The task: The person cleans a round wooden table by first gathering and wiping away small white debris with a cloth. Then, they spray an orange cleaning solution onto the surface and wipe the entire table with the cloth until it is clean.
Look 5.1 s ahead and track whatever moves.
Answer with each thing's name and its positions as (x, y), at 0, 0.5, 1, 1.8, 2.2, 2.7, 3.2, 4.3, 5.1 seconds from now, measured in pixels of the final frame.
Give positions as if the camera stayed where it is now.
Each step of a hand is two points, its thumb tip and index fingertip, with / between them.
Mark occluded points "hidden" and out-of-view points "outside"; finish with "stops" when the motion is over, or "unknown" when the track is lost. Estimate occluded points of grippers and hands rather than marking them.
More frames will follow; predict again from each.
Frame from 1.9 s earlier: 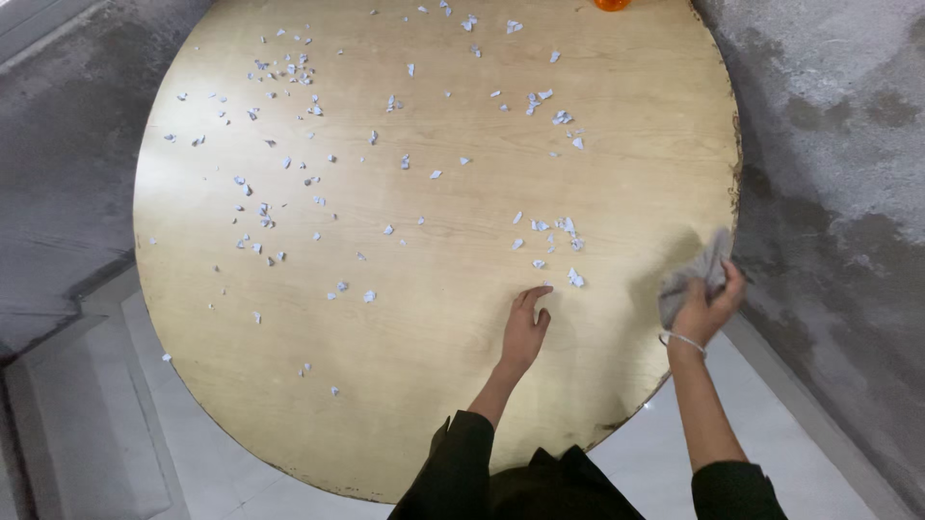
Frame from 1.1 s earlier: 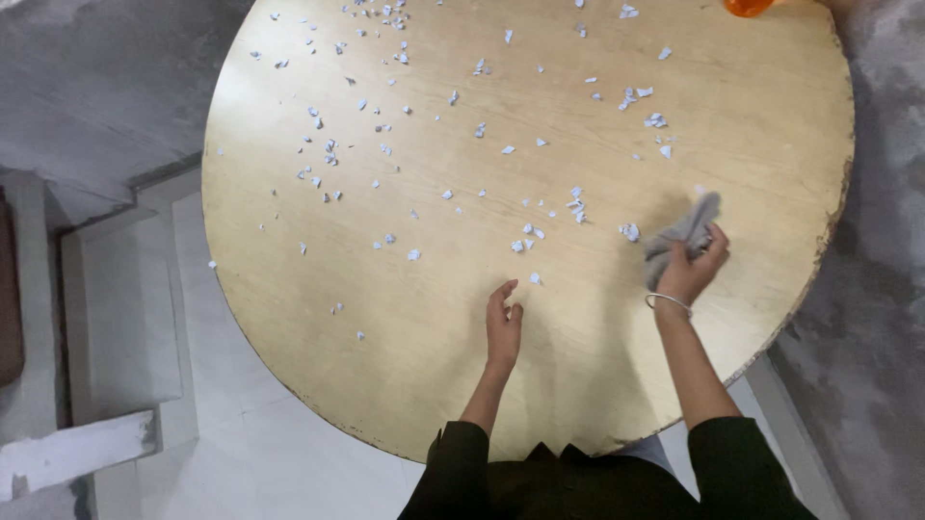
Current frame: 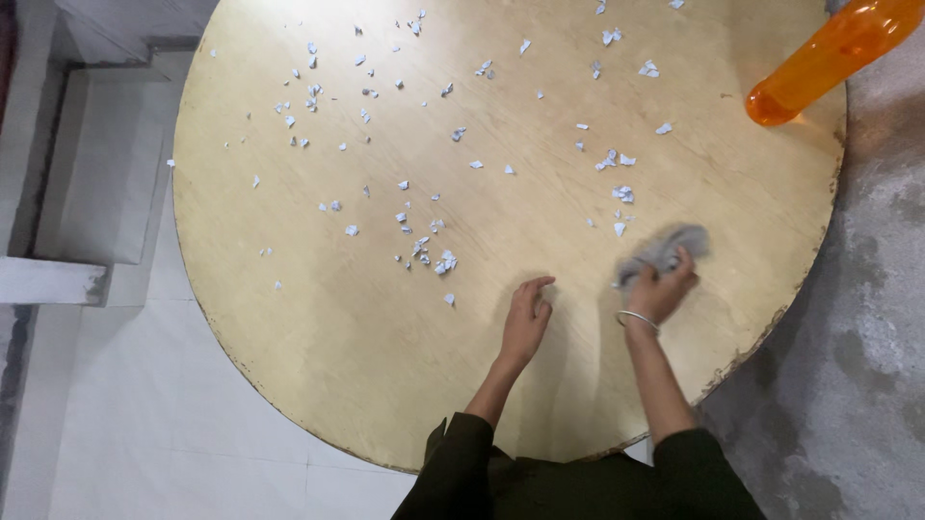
grey cloth: (662, 254) (661, 210) (588, 165) (526, 250) (543, 271) (746, 256) (622, 220) (545, 141) (634, 103)
white paper scraps: (431, 246) (431, 246) (463, 231) (450, 229) (460, 236) (458, 248) (458, 248) (446, 234) (482, 207)
left hand: (546, 305)/(550, 279) (527, 279)/(525, 252) (511, 285)/(517, 266) (492, 293)/(503, 282) (513, 276)/(513, 250) (623, 280)/(626, 261) (588, 245)/(588, 224) (536, 223)/(537, 188) (620, 176)/(620, 147)
right hand: (651, 266)/(682, 249) (665, 216)/(688, 186) (572, 186)/(590, 153) (535, 242)/(536, 212) (552, 263)/(552, 232) (725, 267)/(775, 240) (630, 251)/(629, 222) (562, 167)/(546, 139) (643, 125)/(639, 84)

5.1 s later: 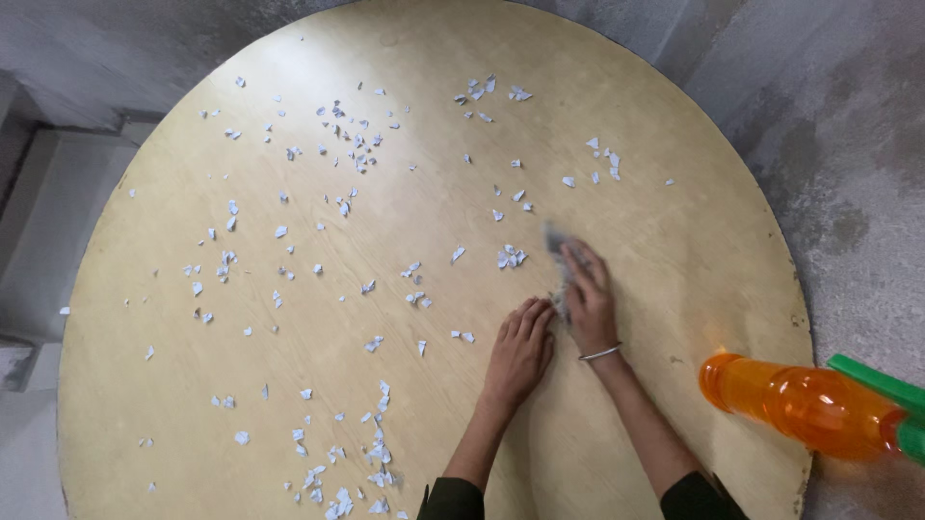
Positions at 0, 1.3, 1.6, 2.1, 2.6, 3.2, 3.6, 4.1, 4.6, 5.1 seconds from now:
grey cloth: (564, 263) (555, 137) (414, 237) (573, 232) (605, 291) (545, 318) (467, 250) (470, 384) (458, 465) (585, 519)
white paper scraps: (419, 332) (418, 298) (423, 294) (392, 345) (392, 345) (392, 345) (380, 374) (361, 390) (384, 412) (365, 464)
left hand: (551, 335)/(550, 306) (491, 293)/(472, 261) (438, 306)/(411, 274) (482, 354)/(469, 321) (453, 407)/(439, 374) (419, 437)/(410, 406) (394, 436)/(388, 403) (392, 470)/(389, 441) outside/(434, 500) outside
right hand: (573, 285)/(568, 247) (551, 157)/(548, 126) (430, 255)/(408, 232) (569, 251)/(575, 220) (589, 306)/(606, 276) (556, 309)/(556, 285) (468, 265)/(463, 242) (481, 386)/(476, 356) (471, 464)/(460, 435) outside/(586, 515)

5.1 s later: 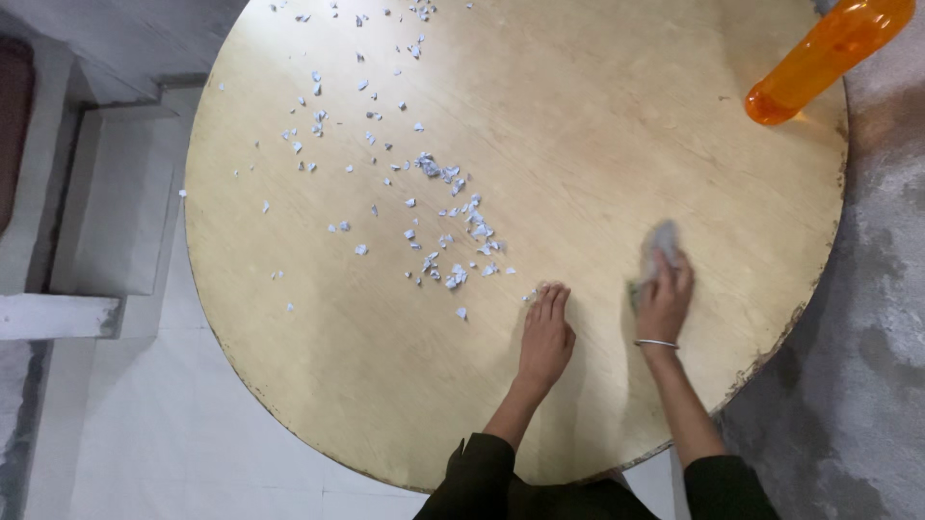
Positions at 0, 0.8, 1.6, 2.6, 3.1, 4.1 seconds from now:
grey cloth: (658, 257) (506, 264) (447, 240) (452, 165) (379, 188) (513, 346)
white paper scraps: (460, 224) (447, 225) (421, 202) (411, 201) (345, 213) (355, 210)
left hand: (562, 325)/(562, 288) (415, 340)/(420, 310) (362, 291)/(367, 263) (351, 234)/(352, 205) (314, 227)/(314, 202) (377, 355)/(386, 330)
right hand: (653, 281)/(658, 253) (499, 286)/(507, 263) (444, 258)/(448, 236) (443, 186)/(449, 167) (387, 188)/(387, 169) (509, 350)/(522, 338)

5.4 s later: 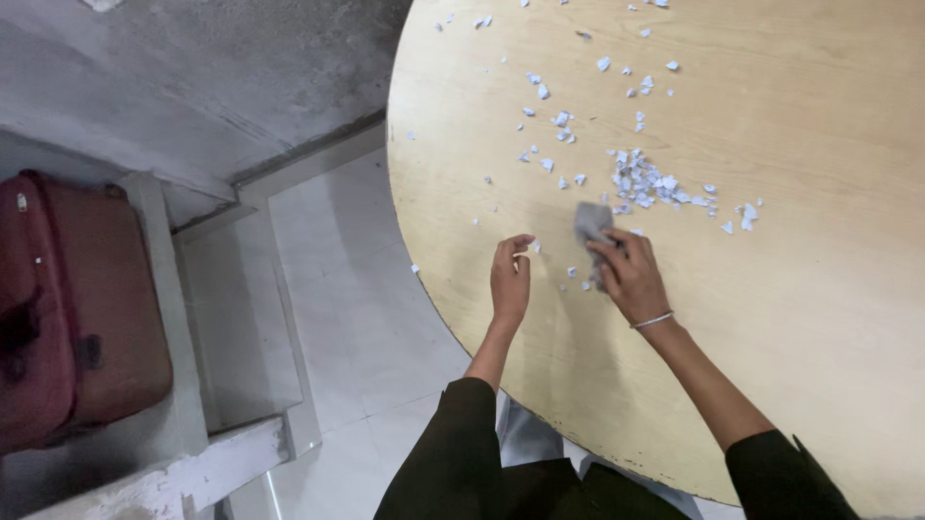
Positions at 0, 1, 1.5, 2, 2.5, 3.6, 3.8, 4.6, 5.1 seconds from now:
grey cloth: (596, 235) (427, 257) (572, 179) (839, 270) (639, 185) (665, 191) (760, 205) (828, 88) (707, 30)
white paper scraps: (645, 182) (645, 182) (645, 182) (645, 182) (609, 184) (587, 132) stops
left hand: (522, 262)/(531, 244) (389, 269)/(380, 260) (444, 260)/(440, 240) (636, 266)/(646, 248) (597, 236)/(601, 220) (544, 235)/(547, 217) (577, 237)/(585, 220) (589, 113)/(608, 101) (569, 54)/(585, 38)
right hand: (606, 268)/(595, 247) (416, 282)/(403, 272) (586, 181)/(587, 154) (858, 257)/(882, 245) (635, 195)/(643, 176) (681, 176)/(693, 159) (770, 196)/(788, 186) (775, 108)/(826, 75) (709, 45)/(721, 3)

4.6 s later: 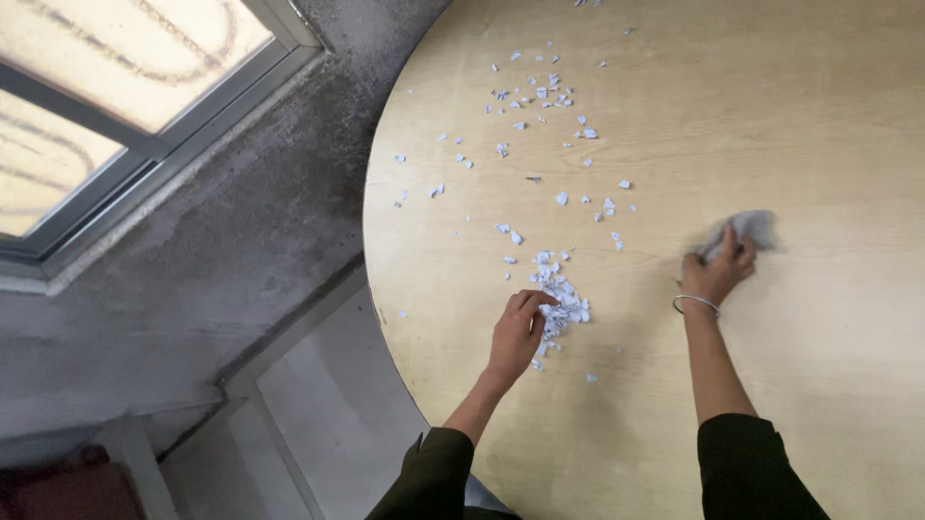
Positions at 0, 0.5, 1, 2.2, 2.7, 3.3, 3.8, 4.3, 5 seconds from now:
grey cloth: (734, 237) (615, 213) (510, 202) (405, 271) (502, 230) (312, 279) (386, 293) (295, 287) (340, 295)
white paper scraps: (558, 303) (558, 303) (519, 276) (372, 283) (365, 299) (292, 320) (325, 322) (260, 322) (363, 358)
left hand: (538, 316)/(553, 304) (500, 254)/(510, 239) (465, 252)/(466, 231) (367, 321)/(368, 301) (346, 323)/(347, 302) (298, 332)/(299, 321) (302, 336)/(306, 322) (288, 337)/(295, 323) (302, 348)/(291, 325)
right hand: (696, 257)/(728, 227) (622, 224)/(619, 192) (517, 233)/(506, 207) (418, 285)/(406, 255) (502, 251)/(499, 221) (327, 293)/(310, 267) (386, 306)/(383, 285) (306, 304)/(294, 279) (347, 288)/(341, 258)

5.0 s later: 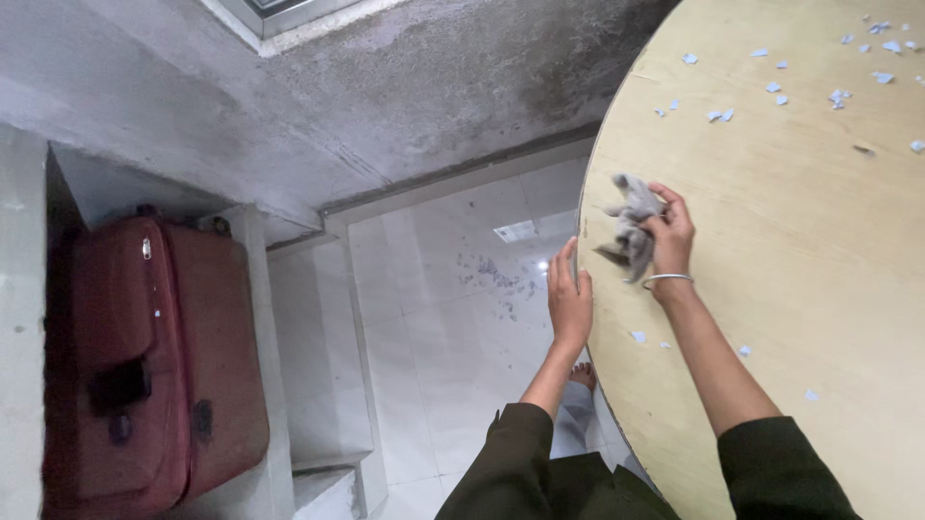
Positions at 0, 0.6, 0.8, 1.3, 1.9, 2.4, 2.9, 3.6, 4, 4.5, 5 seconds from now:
grey cloth: (632, 228) outside (813, 387) (805, 407) (561, 337) (852, 382) (757, 458) (617, 349) (819, 327) outside outside
white paper scraps: (491, 280) (491, 280) (491, 280) (491, 280) (507, 326) (501, 280) stops
left hand: (582, 272)/(574, 242) (756, 364)/(762, 337) (745, 400)/(750, 373) (676, 419)/(677, 392) (561, 405)/(550, 379) (666, 412)/(664, 385) (690, 451)/(688, 429) (580, 415)/(570, 396) (707, 360)/(706, 341) (858, 301)/(868, 285) (848, 151)/(876, 124)
right hand: (648, 224)/(654, 188) outside (802, 396)/(838, 374) (792, 405)/(831, 387) (559, 339)/(567, 305) (861, 383)/(896, 352) (749, 457)/(784, 436) (641, 339)/(636, 308) (857, 312)/(844, 285) outside outside

